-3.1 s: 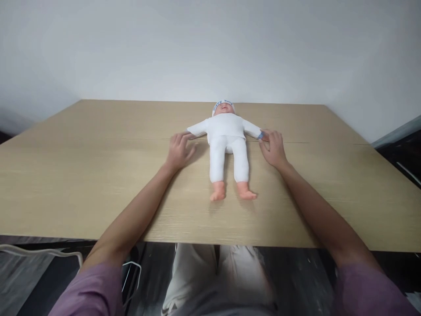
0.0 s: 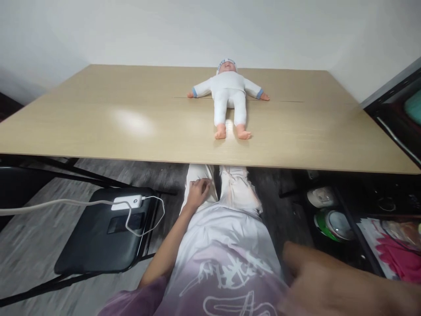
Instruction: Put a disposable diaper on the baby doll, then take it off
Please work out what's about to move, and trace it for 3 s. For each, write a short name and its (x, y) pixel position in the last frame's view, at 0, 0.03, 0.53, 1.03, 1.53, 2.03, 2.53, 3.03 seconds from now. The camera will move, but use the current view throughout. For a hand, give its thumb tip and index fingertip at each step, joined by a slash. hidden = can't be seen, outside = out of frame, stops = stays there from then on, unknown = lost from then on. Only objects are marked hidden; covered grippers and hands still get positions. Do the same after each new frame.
white disposable diaper: (238, 189) (238, 189) (238, 189) (238, 190) (241, 200) (235, 180) (234, 177) (230, 163)
left hand: (209, 184)/(210, 183) (210, 184)/(210, 183) (210, 184)/(210, 182) (239, 178)/(232, 184) (236, 213)/(226, 204) (227, 181)/(214, 172) (226, 188)/(215, 179) (212, 125)/(227, 113)

